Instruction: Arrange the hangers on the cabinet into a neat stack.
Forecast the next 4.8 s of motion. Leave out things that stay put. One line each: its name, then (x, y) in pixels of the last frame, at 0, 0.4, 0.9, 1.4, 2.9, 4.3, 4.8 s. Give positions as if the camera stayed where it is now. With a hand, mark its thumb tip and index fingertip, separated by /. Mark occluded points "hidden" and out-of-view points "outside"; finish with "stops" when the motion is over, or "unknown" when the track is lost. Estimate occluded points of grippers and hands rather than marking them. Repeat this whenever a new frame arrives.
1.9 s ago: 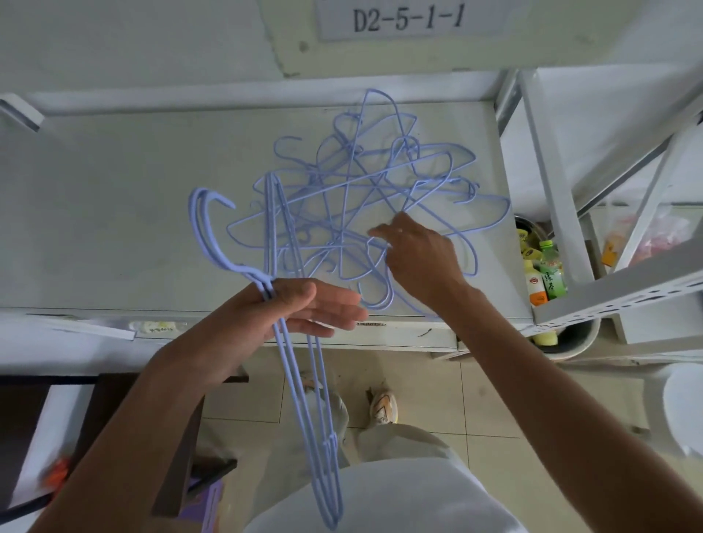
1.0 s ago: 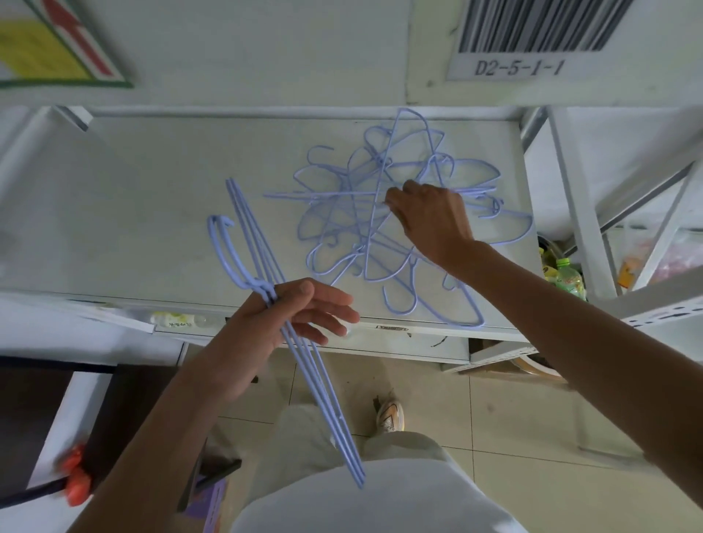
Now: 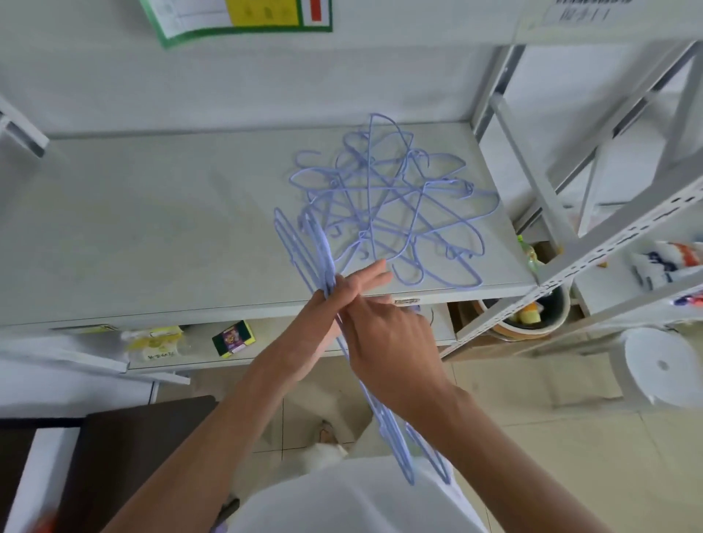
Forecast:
bunch of light blue hangers: (346, 341) (346, 314) (323, 278) (317, 265) (317, 302) (260, 338) (302, 329)
light blue hanger: hidden hidden hidden hidden (413, 211) (326, 302) hidden
left hand: (366, 274)/(384, 268) (357, 247)/(387, 236) (337, 222)/(368, 225) (318, 207)/(358, 211) (315, 242)/(354, 242) (310, 274)/(343, 280) (326, 250)/(361, 259)
right hand: (351, 309)/(339, 284) (372, 333)/(354, 342) (348, 353)/(334, 383) (454, 218)/(441, 224) (414, 207)/(426, 219) (346, 253)/(339, 253) (366, 311)/(363, 320)

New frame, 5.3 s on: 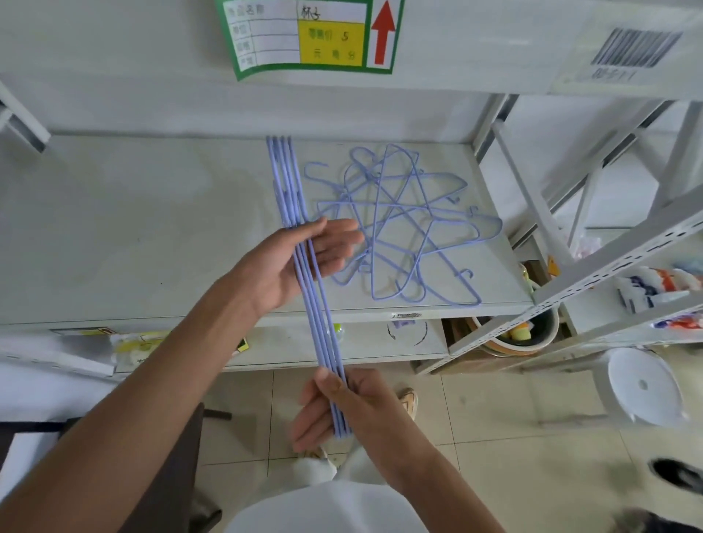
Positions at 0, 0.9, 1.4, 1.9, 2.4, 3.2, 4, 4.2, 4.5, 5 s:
bunch of light blue hangers: (311, 291) (329, 294) (340, 300) (198, 322) (189, 344) (294, 372) (317, 317) (318, 317) (333, 326) (344, 311)
light blue hanger: (395, 223) (395, 223) (396, 214) (431, 186) (361, 348) (313, 358) hidden hidden hidden hidden
left hand: (329, 222)/(358, 225) (339, 234)/(377, 254) (351, 247)/(388, 259) (230, 270)/(262, 295) (216, 282)/(253, 296) (337, 327)/(351, 322) (334, 259)/(355, 238) (338, 259)/(371, 258) (350, 269)/(380, 284) (362, 257)/(396, 264)
right hand: (318, 367)/(303, 403) (457, 282)/(439, 288) (423, 217)/(429, 227) (444, 199)/(459, 207) (403, 285)/(405, 284) (322, 295)/(319, 278) (326, 372)/(317, 378) (333, 369)/(318, 383) (341, 372)/(324, 435) (423, 342)/(399, 349)

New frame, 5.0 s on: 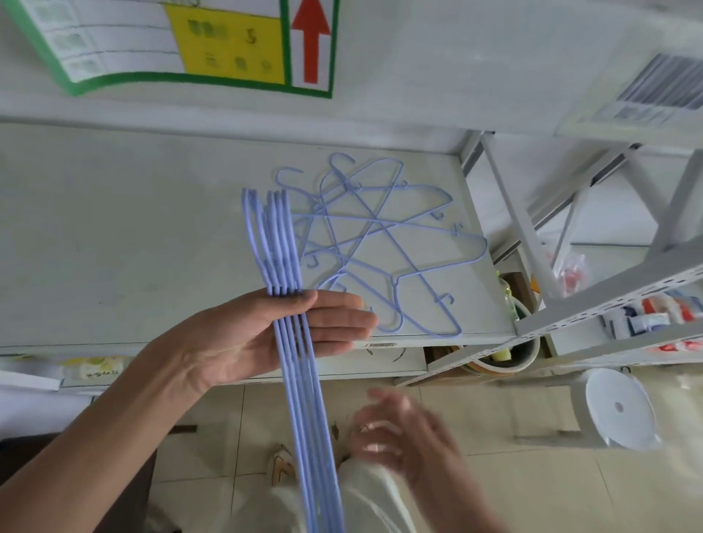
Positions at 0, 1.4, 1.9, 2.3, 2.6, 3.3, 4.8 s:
bunch of light blue hangers: (297, 363) (350, 387) (373, 388) (326, 350) (307, 347) (270, 403) (328, 415)
light blue hanger: (393, 247) (413, 330) (400, 398) hidden hidden hidden hidden
left hand: (322, 297)/(363, 304) (353, 304)/(377, 302) (372, 297)/(398, 305) (325, 268)/(358, 259) (301, 269)/(343, 259) (245, 322)/(286, 301) (310, 325)/(336, 311)
right hand: (389, 402)/(363, 403) (412, 268)/(420, 281) (366, 321)/(397, 324) (353, 426)/(342, 476) (348, 449)/(324, 483) (357, 278)/(364, 273) (352, 510)/outside

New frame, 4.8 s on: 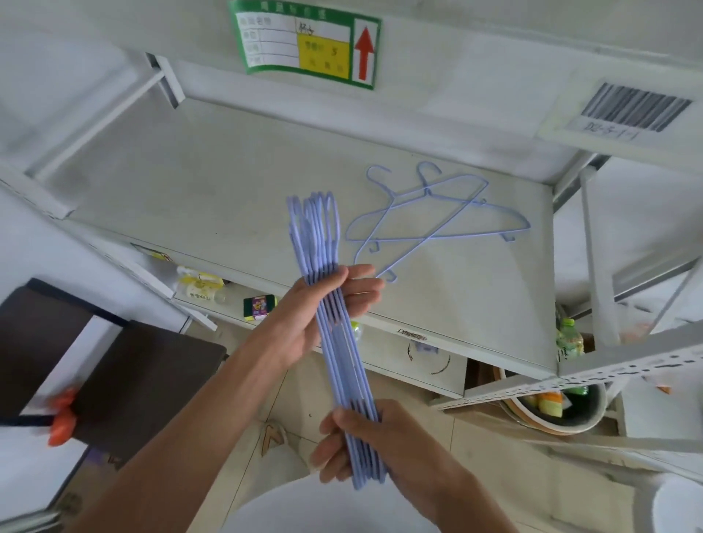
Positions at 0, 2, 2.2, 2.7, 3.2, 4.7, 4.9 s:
bunch of light blue hangers: (338, 341) (326, 355) (361, 359) (389, 369) (382, 344) (359, 358) (332, 362)
light blue hanger: (412, 220) (440, 221) (449, 243) (418, 358) hidden hidden hidden
left hand: (347, 274)/(371, 272) (342, 312)/(351, 305) (359, 323)/(379, 300) (394, 323)/(407, 309) (372, 296)/(384, 271) (351, 313)/(364, 299) (328, 310)/(327, 298)
right hand: (332, 409)/(322, 434) (425, 211)/(429, 222) (444, 232)/(453, 251) (401, 336)/(394, 341) (412, 378)/(393, 397) (421, 388)/(407, 383) (468, 257)/(457, 253)

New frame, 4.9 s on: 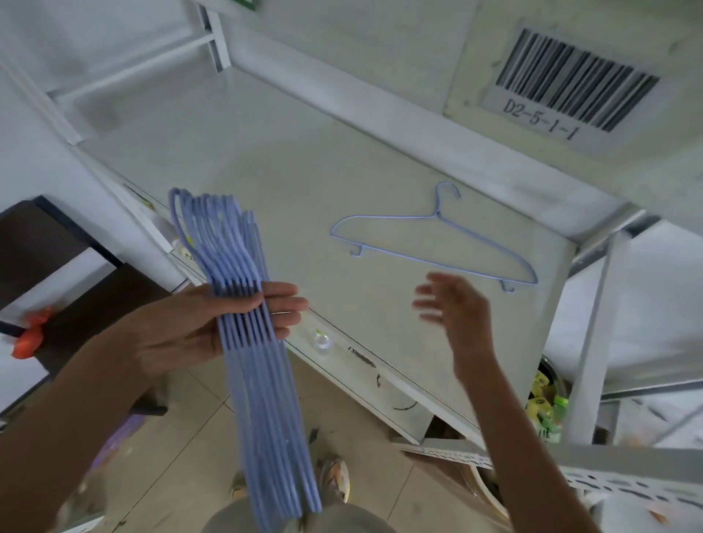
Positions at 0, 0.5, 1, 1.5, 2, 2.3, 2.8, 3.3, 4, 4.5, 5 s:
bunch of light blue hangers: (255, 357) (238, 372) (248, 386) (253, 401) (272, 394) (269, 380) (271, 377) (303, 367) (321, 382) (307, 411) (315, 415)
light blue hanger: (436, 242) (414, 245) (387, 261) (311, 339) (297, 381) hidden hidden hidden hidden hidden hidden
left hand: (266, 300)/(278, 289) (244, 313)/(258, 301) (259, 339)/(287, 320) (263, 328)/(293, 316) (272, 330)/(294, 311) (268, 315)/(289, 297) (274, 307)/(304, 301) (319, 303)/(344, 295) (345, 315)/(367, 305) (322, 329)/(360, 341) (336, 337)/(351, 341)
right hand: (437, 288)/(427, 281) (361, 267)/(368, 277) (366, 290)/(383, 290) (310, 333)/(312, 345) (298, 369)/(299, 386) (283, 409)/(254, 440) (273, 484)/(262, 493) (291, 497)/(290, 502) (281, 405)/(257, 411) (273, 438)/(246, 447) (276, 443)/(254, 452)

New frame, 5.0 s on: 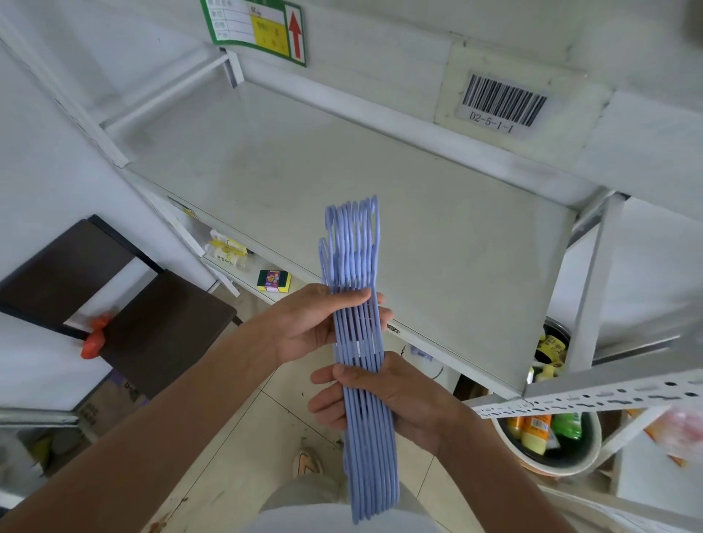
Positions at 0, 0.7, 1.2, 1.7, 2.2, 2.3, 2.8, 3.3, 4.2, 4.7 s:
bunch of light blue hangers: (359, 352) (365, 355) (367, 365) (365, 371) (360, 372) (358, 375) (385, 353) (384, 245) (383, 234) (391, 222)
left hand: (370, 294)/(380, 300) (379, 299)/(387, 303) (387, 322)/(387, 320) (380, 322)/(388, 321) (292, 317)/(296, 258) (306, 323)/(319, 240) (343, 285)/(344, 282) (332, 237)/(344, 223) (346, 225)/(354, 209) (372, 214)/(371, 200)
right hand: (334, 368)/(318, 379) (341, 369)/(322, 378) (345, 378)/(330, 382) (343, 352)/(333, 358) (336, 364)/(329, 374) (337, 368)/(329, 377) (392, 364)/(388, 374) (427, 274)/(435, 233) (441, 266)/(439, 232) (441, 245)/(441, 226)

